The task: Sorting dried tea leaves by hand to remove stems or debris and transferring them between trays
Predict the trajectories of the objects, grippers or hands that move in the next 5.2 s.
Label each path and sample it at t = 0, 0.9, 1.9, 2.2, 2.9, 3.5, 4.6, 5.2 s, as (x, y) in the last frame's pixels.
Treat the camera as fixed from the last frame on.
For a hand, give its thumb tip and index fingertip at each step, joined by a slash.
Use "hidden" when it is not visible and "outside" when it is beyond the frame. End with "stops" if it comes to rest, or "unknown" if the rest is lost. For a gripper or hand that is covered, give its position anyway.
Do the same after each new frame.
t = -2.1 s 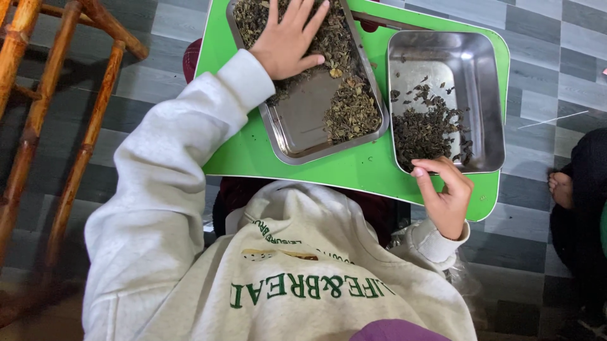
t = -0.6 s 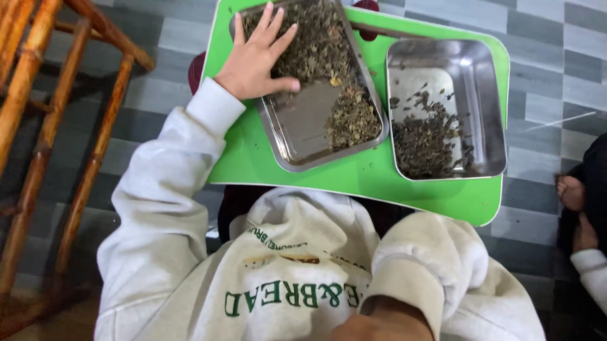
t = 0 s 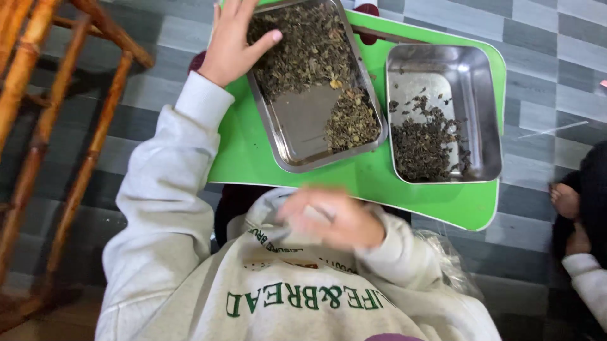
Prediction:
small handful of dried tea leaves: hidden hidden (282, 22) (294, 35) (286, 26) (282, 36) (300, 100) (306, 124)
left hand: (280, 32)/outside (289, 63)/(291, 47) (281, 9)/(291, 9) (297, 11)/(301, 21) (289, 2)/(285, 10) (270, 9)/(278, 6) (282, 66)/(321, 51) (291, 96)/(319, 77)
right hand: (307, 222)/(284, 215) (299, 115)/(288, 112) (327, 64)/(311, 58) (342, 65)/(329, 55) (346, 62)/(337, 61) (344, 60)/(335, 62) (316, 101)/(312, 82) (309, 112)/(309, 104)

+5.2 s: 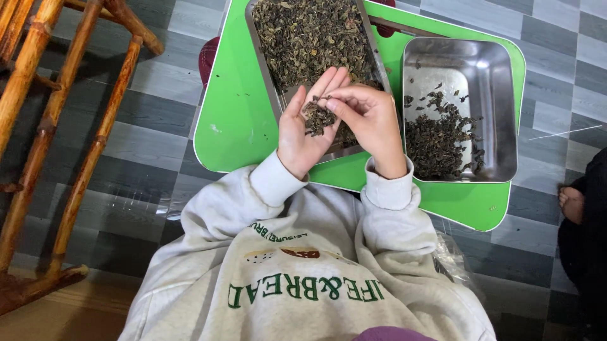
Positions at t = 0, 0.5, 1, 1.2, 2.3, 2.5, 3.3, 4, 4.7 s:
small handful of dried tea leaves: (318, 117) (317, 120) (331, 127) (335, 133) (331, 140) (333, 140) (332, 139) (335, 141) (344, 152)
left hand: (304, 87)/(334, 69) (305, 90)/(332, 71) (321, 94)/(354, 81) (325, 97)/(361, 88) (331, 104)/(366, 99) (333, 106)/(368, 101) (332, 108)/(367, 102) (323, 107)/(363, 104) (337, 114)/(379, 117)
right hand: (322, 104)/(323, 96) (335, 98)/(331, 90) (430, 128)/(429, 125) (364, 134)/(361, 116) (386, 130)/(386, 125) (446, 130)/(448, 125) (338, 152)/(332, 145) (437, 130)/(429, 127) (377, 139)/(373, 137)

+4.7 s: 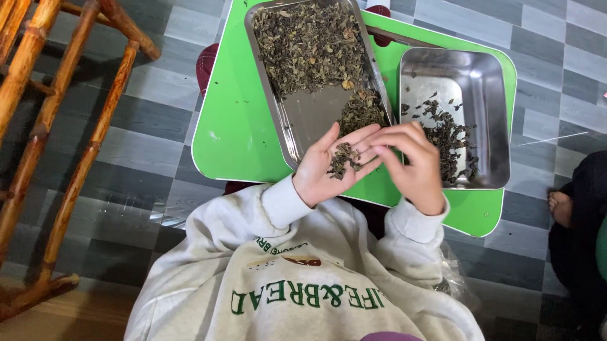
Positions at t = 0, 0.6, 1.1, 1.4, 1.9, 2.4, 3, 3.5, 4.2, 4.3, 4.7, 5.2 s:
small handful of dried tea leaves: (343, 159) (337, 160) (334, 157) (331, 152) (322, 143) (320, 141) (321, 139) (327, 144) (321, 147) (322, 149) (321, 152) (326, 154)
left hand: (336, 122)/(377, 125) (330, 121)/(375, 127) (321, 121)/(362, 119) (319, 122)/(356, 116) (318, 120)/(345, 108) (320, 122)/(345, 107) (319, 121)/(342, 105) (325, 123)/(348, 108) (319, 125)/(337, 110) (321, 127)/(340, 111) (319, 130)/(342, 116) (318, 127)/(354, 121)
right hand: (376, 147)/(372, 145) (337, 184)/(342, 167) (326, 179)/(335, 164) (327, 173)/(332, 158) (322, 162)/(322, 151) (324, 162)/(326, 159) (326, 160)/(325, 154) (341, 154)/(338, 148) (435, 143)/(432, 143) (443, 142)/(439, 138) (440, 150)/(449, 148) (340, 164)/(336, 153)

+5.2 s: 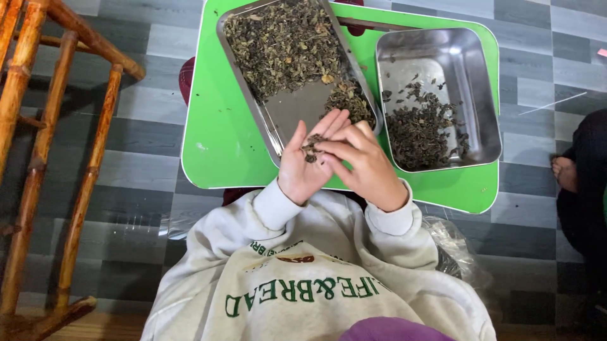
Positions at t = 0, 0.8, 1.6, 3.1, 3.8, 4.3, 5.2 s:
left hand: (302, 122)/(337, 111) (310, 124)/(343, 112) (306, 125)/(342, 115) (353, 68)/(367, 64) (342, 32)/(363, 25) (322, 83)/(319, 71) (323, 66)/(322, 63)
right hand: (325, 156)/(319, 146) (336, 148)/(332, 145) (314, 173)/(310, 160) (436, 138)/(439, 137) (437, 140)/(437, 140) (430, 141)/(430, 139) (427, 144)/(426, 143)

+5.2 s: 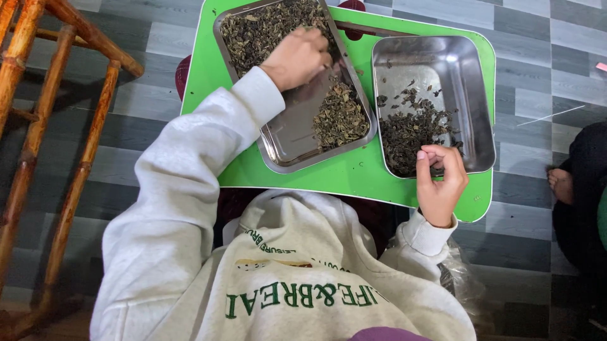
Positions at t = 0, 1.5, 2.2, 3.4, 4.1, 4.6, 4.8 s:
left hand: (324, 70)/(323, 67) (296, 98)/(301, 102) (296, 90)/(301, 91) (315, 54)/(321, 13) (297, 29)/(298, 9) outside outside
right hand: (424, 150)/(423, 150) (418, 151)/(417, 150) (419, 151)/(419, 152) (417, 154)/(416, 153) (419, 155)/(419, 154) (378, 154)/(380, 149) (358, 158)/(357, 151)

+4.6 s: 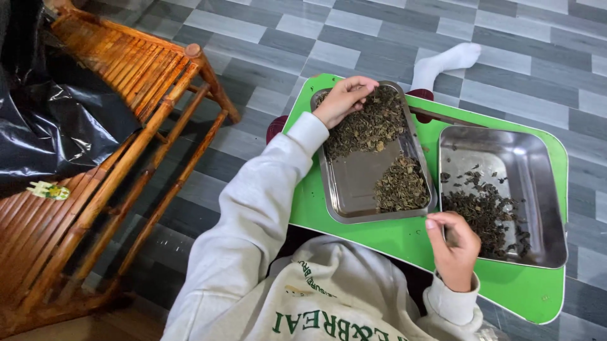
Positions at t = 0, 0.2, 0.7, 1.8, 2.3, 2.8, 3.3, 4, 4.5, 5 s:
small clump of dark dried tea leaves: (361, 92) (360, 93) (349, 99) (352, 107) (359, 170) (369, 195) (377, 203) (375, 211) stops
left hand: (373, 87)/(378, 85) (362, 78)/(368, 81) (354, 84)/(356, 86) (345, 91)/(365, 85) (354, 148)/(377, 137) (357, 172)/(386, 160) (365, 182)/(392, 171) (368, 183)/(394, 175) (368, 183)/(392, 174) (364, 180)/(390, 170)
right hand: (428, 223)/(430, 219) (408, 223)/(408, 215) (398, 225)/(397, 222) (391, 229)/(391, 223) (390, 204)/(392, 196) (375, 212)/(374, 192) (374, 209)/(381, 191) (384, 205)/(381, 195) (392, 199)/(393, 190) (446, 203)/(456, 194)

